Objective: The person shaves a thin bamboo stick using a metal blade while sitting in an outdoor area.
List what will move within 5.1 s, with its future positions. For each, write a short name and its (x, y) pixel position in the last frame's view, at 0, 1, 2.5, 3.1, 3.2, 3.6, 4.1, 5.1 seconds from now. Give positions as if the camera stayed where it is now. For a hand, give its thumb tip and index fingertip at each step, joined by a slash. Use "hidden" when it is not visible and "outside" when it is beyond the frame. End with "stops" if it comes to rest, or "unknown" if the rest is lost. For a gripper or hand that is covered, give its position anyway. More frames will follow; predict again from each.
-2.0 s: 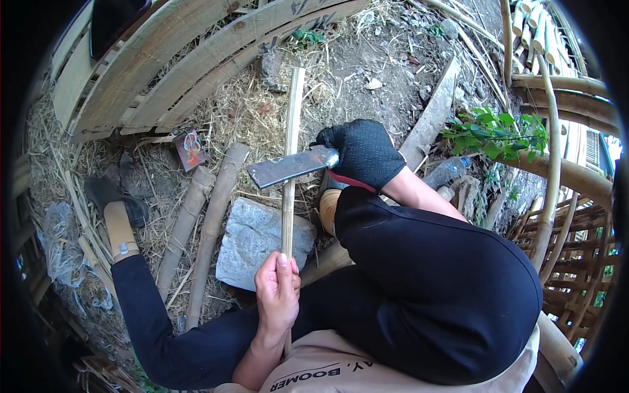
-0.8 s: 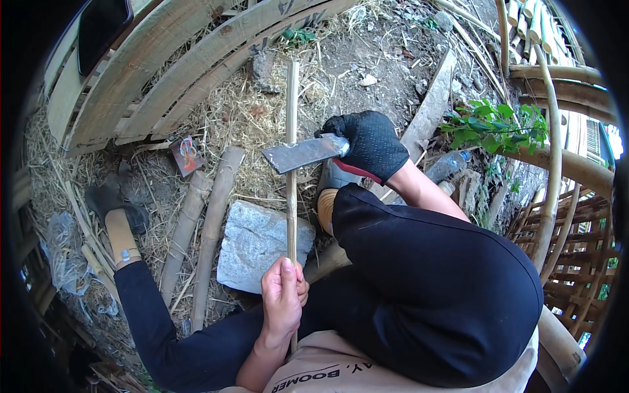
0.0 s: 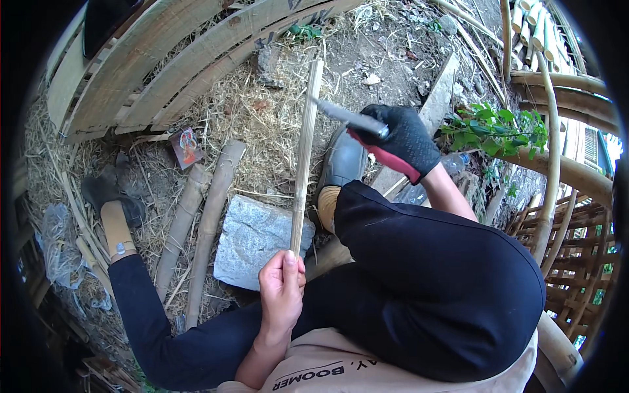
metal blade knife: (349, 117) (408, 62) (370, 72) (338, 122) (332, 134) (306, 158) (318, 165) (317, 152)
left hand: (289, 251)/(301, 270) (290, 258)/(301, 278) (294, 247)/(306, 259) (294, 213)/(316, 232) (287, 211)/(308, 233) (288, 212)/(304, 236) (291, 218)/(316, 233) (306, 227)/(314, 253)
right hand: (355, 134)/(361, 127) (397, 80)/(405, 83) (370, 90)/(380, 91) (343, 140)/(352, 134) (342, 150)/(350, 141) (339, 160)/(335, 147) (348, 155)/(348, 142) (348, 143)/(346, 133)

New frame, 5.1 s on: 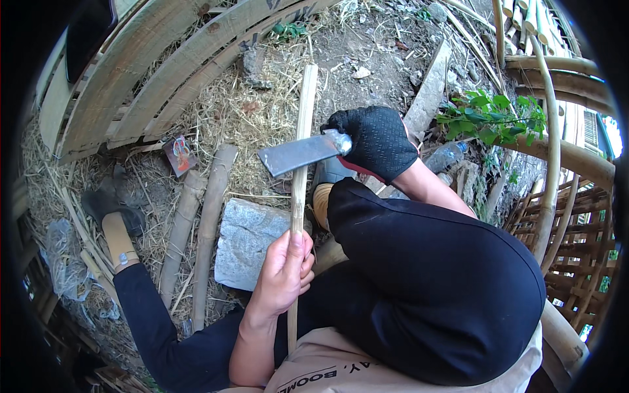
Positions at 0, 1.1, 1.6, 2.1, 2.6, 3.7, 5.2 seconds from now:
thin bamboo stick: (298, 203) (291, 201) (284, 202) (307, 194) (302, 195) (297, 193) (264, 211)
metal blade knife: (306, 152) (294, 185) (292, 169) (349, 65) (314, 166) (394, 49) (349, 67)
left hand: (297, 229)/(307, 254) (286, 225)/(298, 252) (281, 227)/(292, 256) (295, 238)/(305, 270) (285, 229)/(293, 264) (287, 238)/(297, 270) (268, 230)/(272, 245)
right hand: (337, 141)/(334, 130) (327, 165)/(317, 153) (318, 149)/(313, 137) (365, 84)/(372, 78) (341, 158)/(339, 142) (387, 71)/(393, 70) (365, 90)/(369, 79)

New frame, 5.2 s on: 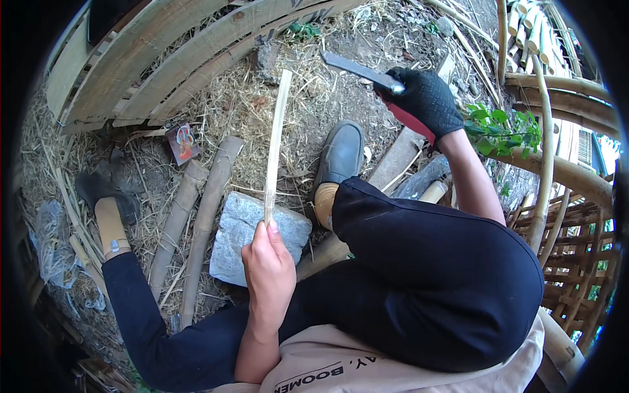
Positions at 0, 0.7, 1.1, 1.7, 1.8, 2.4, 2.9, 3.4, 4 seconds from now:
thin bamboo stick: (269, 204) (276, 205) (265, 203) (271, 206) (275, 205) (267, 204) (263, 208) (283, 206) (277, 208)
metal blade knife: (363, 72) (289, 160) (279, 150) (304, 119) (293, 148) (339, 69) (327, 113) (314, 102) (308, 97)
left hand: (273, 224)/(275, 240) (279, 223)/(282, 241) (271, 224)/(273, 243) (274, 223)/(278, 241) (276, 222)/(279, 240) (273, 224)/(278, 245) (264, 218)/(272, 237) (285, 228)/(288, 250) (280, 226)/(284, 246)
right hand: (376, 95)/(379, 85) (330, 147)/(323, 135) (327, 128)/(318, 117) (345, 111)/(341, 106) (340, 132)/(333, 125) (363, 90)/(370, 81) (353, 136)/(360, 118) (348, 106)/(347, 99) (353, 94)/(349, 90)

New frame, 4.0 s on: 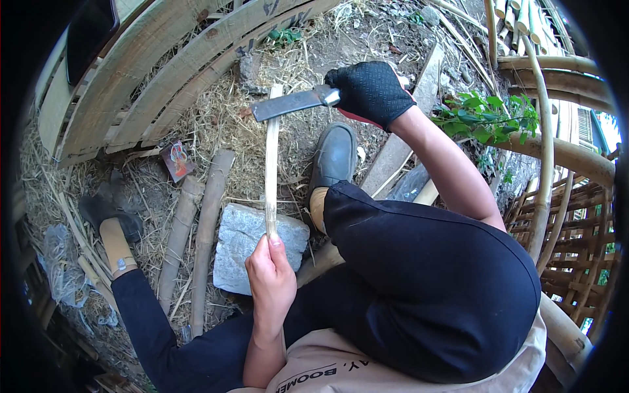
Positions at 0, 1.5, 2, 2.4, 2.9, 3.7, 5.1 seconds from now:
metal blade knife: (296, 102) (310, 84) (343, 57) (282, 182) (281, 181) (304, 148) (295, 185)
left hand: (275, 234)/(281, 253) (273, 238)/(281, 257) (262, 227)/(275, 252) (262, 224)/(275, 252) (267, 231)/(282, 259) (263, 231)/(274, 260) (269, 233)/(288, 264)
right hand: (340, 94)/(336, 91) (337, 103)/(341, 93) (351, 83)/(360, 78) (322, 169)/(320, 158) (320, 155)/(315, 143) (326, 155)/(328, 142) (326, 173)/(318, 160)

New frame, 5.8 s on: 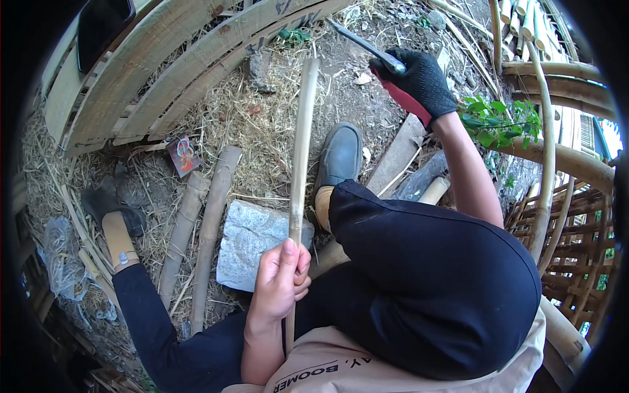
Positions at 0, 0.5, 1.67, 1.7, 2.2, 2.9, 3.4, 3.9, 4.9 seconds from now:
thin bamboo stick: (297, 201) (284, 205) (279, 203) (277, 203) (327, 208) (292, 203) (313, 206) (295, 205) (300, 203)
metal blade knife: (368, 46) (296, 170) (289, 157) (288, 157) (321, 51) (293, 152) (351, 50) (305, 169) (314, 160)
left hand: (286, 237)/(300, 269) (279, 231)/(296, 260) (272, 228)/(284, 262) (270, 228)/(283, 262) (299, 241)/(304, 275) (286, 231)/(295, 267) (298, 237)/(302, 271) (284, 231)/(293, 265) (291, 233)/(301, 268)
right hand: (376, 69)/(384, 65) (334, 159)/(333, 148) (329, 142)/(326, 130) (329, 139)/(326, 128) (345, 72)/(348, 66) (334, 144)/(335, 133) (371, 69)/(377, 67) (335, 161)/(331, 146) (345, 148)/(344, 137)

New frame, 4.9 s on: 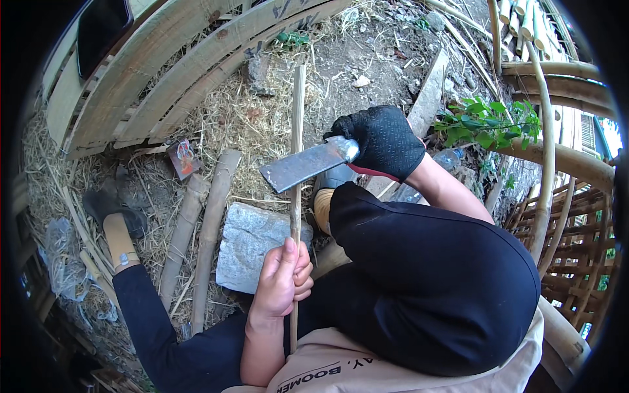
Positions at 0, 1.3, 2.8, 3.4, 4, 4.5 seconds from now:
thin bamboo stick: (296, 206) (292, 211) (281, 216) (297, 210) (292, 212) (299, 209)
metal blade knife: (310, 163) (305, 163) (294, 133) (386, 33) (302, 145) (355, 62)
left hand: (287, 236)/(297, 271) (288, 236)/(299, 265) (285, 240)/(294, 263) (291, 242)/(300, 267) (290, 237)/(298, 263) (297, 248)/(300, 275)
right hand: (340, 151)/(339, 140) (336, 151)/(338, 142) (335, 125)/(332, 119) (382, 62)/(390, 64) (339, 144)/(339, 134) (369, 82)/(375, 82)

